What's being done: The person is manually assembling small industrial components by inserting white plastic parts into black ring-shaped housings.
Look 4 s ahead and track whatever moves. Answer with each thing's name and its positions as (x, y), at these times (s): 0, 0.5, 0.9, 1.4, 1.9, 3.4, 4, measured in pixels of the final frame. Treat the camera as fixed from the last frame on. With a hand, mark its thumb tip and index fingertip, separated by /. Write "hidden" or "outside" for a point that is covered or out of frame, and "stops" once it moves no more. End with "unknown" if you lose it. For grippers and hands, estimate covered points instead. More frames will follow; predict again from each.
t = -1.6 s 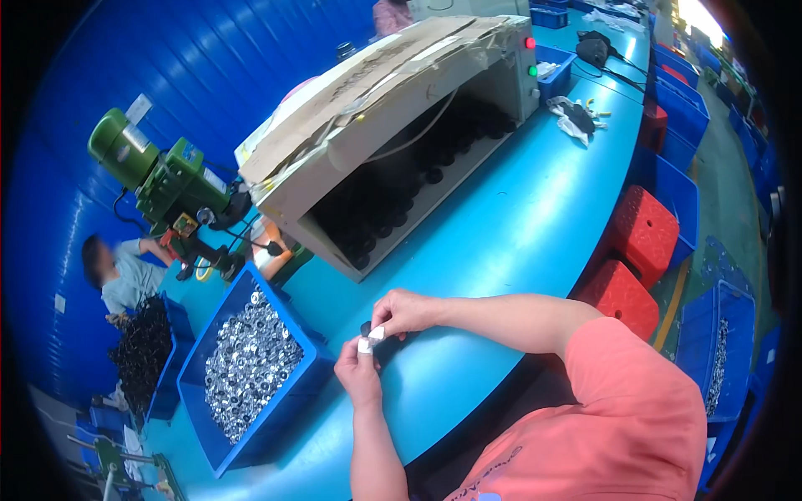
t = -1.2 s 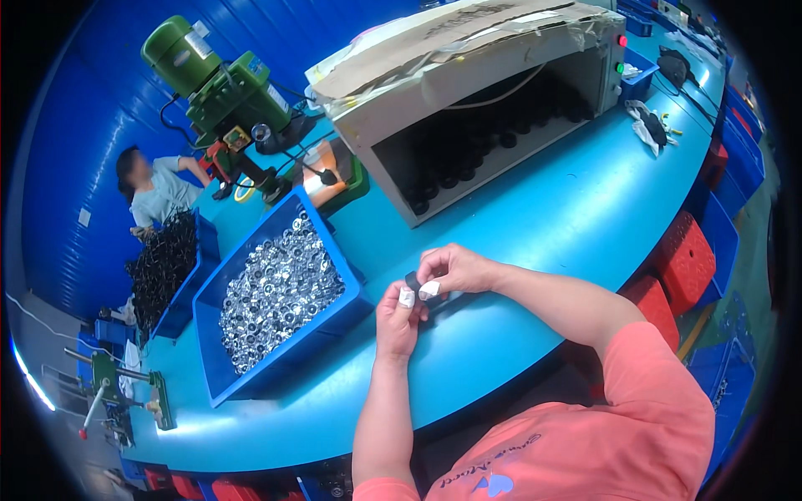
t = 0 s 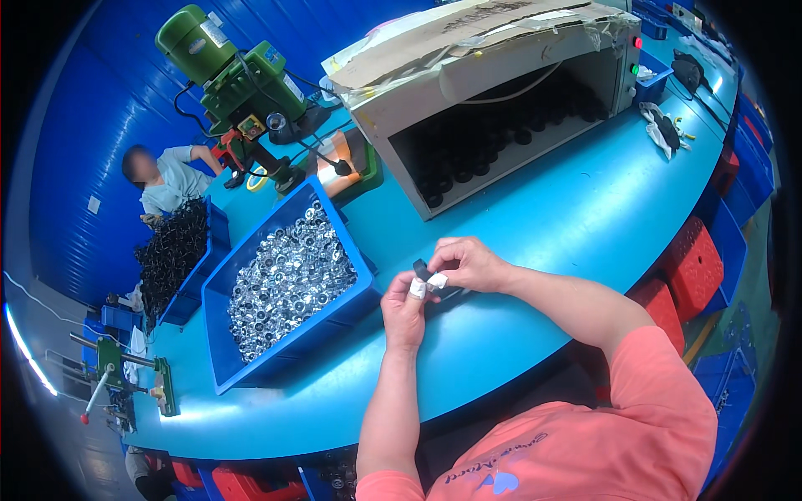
left hand: (417, 279)/(422, 276) (421, 280)/(423, 276) (424, 282)/(422, 277) (419, 277)/(422, 273) (441, 285)/(417, 258) (423, 290)/(434, 270) (411, 286)/(435, 262)
right hand: (435, 285)/(431, 275) (432, 285)/(433, 282) (432, 275)/(432, 274) (432, 286)/(433, 281) (435, 282)/(430, 282) (342, 276)/(339, 272) (357, 237)/(347, 218)

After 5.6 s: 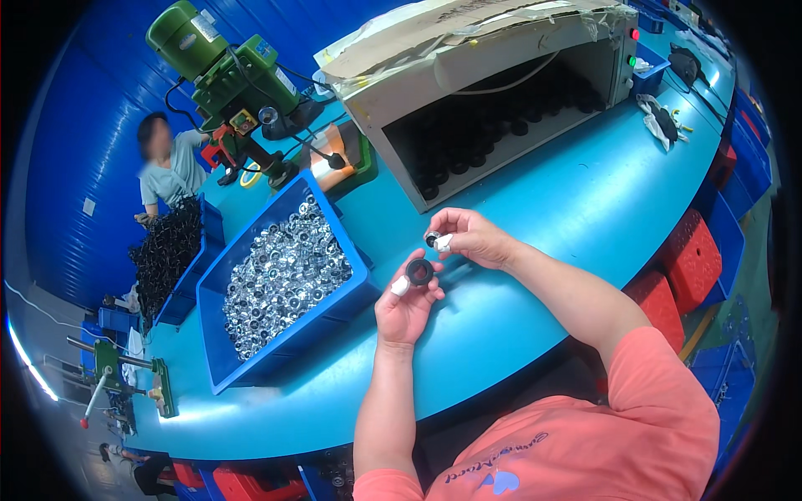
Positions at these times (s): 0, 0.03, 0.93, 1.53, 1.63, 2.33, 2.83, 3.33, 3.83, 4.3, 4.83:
small shiny metal insert: (432, 239) (432, 239) (435, 237) (434, 241) (434, 240) (435, 258) hidden hidden hidden hidden hidden
left hand: (401, 280)/(420, 251) (401, 280)/(419, 251) (432, 278)/(410, 263) (431, 279)/(409, 264) (431, 280)/(410, 264) (437, 279)/(415, 261) (435, 279)/(405, 256) (432, 277)/(405, 256) (432, 277)/(406, 257) (432, 277)/(406, 254) (426, 274)/(406, 253)
right hand: (437, 245)/(430, 233) (437, 245)/(430, 233) (438, 245)/(432, 232) (439, 249)/(431, 235) (439, 250)/(431, 235) (437, 266)/(423, 259) (437, 270)/(425, 269) (437, 268)/(427, 268) (435, 268)/(429, 268) stops

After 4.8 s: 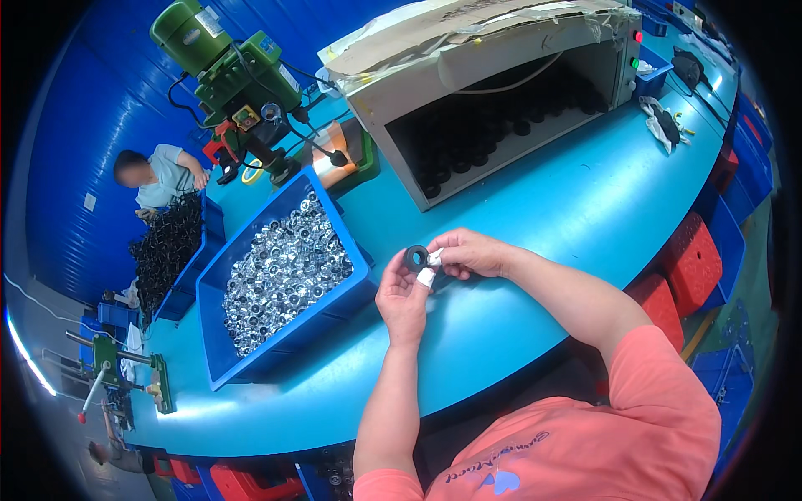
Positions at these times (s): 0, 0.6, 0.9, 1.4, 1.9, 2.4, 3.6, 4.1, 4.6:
left hand: (427, 272)/(407, 251) (410, 269)/(412, 264) (412, 269)/(415, 267) (411, 271)/(416, 267) (418, 271)/(420, 268) (436, 275)/(434, 271) (447, 281)/(444, 277) stops
right hand: (433, 261)/(426, 265) (429, 264)/(419, 255) (428, 272)/(421, 265) (427, 275)/(427, 274) (426, 267)/(429, 269) (431, 145)/(424, 133) unknown

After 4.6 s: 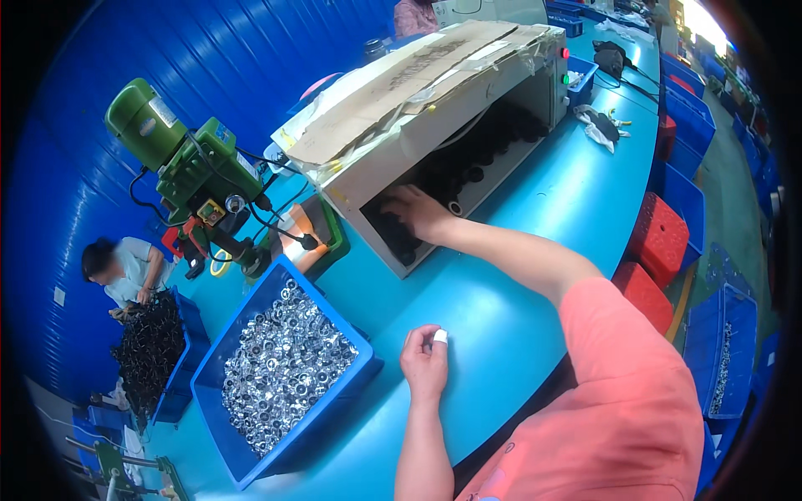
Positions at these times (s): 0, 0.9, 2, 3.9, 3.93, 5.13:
black ring housing: hidden (446, 292) (433, 294) (427, 315) (425, 315) (409, 316)
black ring housing: hidden (465, 281) (461, 275) (446, 262) (446, 266) hidden
left hand: (439, 335)/(436, 332) (432, 333)/(429, 331) (442, 302)/(415, 291) (444, 317)/(421, 313) (442, 316)/(419, 313) (383, 330)/(409, 303)
right hand: (403, 216)/(387, 206) (450, 282)/(440, 271) (482, 298)/(476, 255) (458, 264)/(454, 251) (458, 268)/(453, 255) (411, 218)/(405, 197)

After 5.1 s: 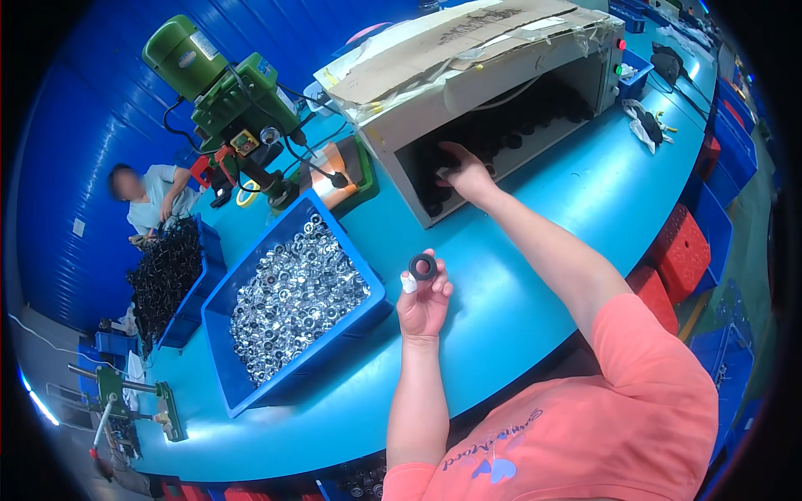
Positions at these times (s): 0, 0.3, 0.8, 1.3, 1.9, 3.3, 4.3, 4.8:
black ring housing: (424, 267) (426, 267) (421, 268) (427, 285) (417, 267) (428, 264) stops
black ring housing: hidden hidden (388, 269) (375, 259) hidden hidden hidden hidden
left hand: (396, 277)/(425, 254) (400, 274)/(430, 252) (396, 277)/(425, 253) (402, 293)/(432, 269) (395, 277)/(421, 253) (423, 266)/(427, 266) (420, 266)/(429, 258) (435, 266)/(425, 261)
right hand: (440, 172)/(437, 151) (461, 190)/(455, 175) (444, 253)/(439, 226) (392, 278)/(359, 252) (451, 231)/(442, 210) (441, 269)/(437, 263) (443, 266)/(432, 249) (444, 274)/(432, 260)

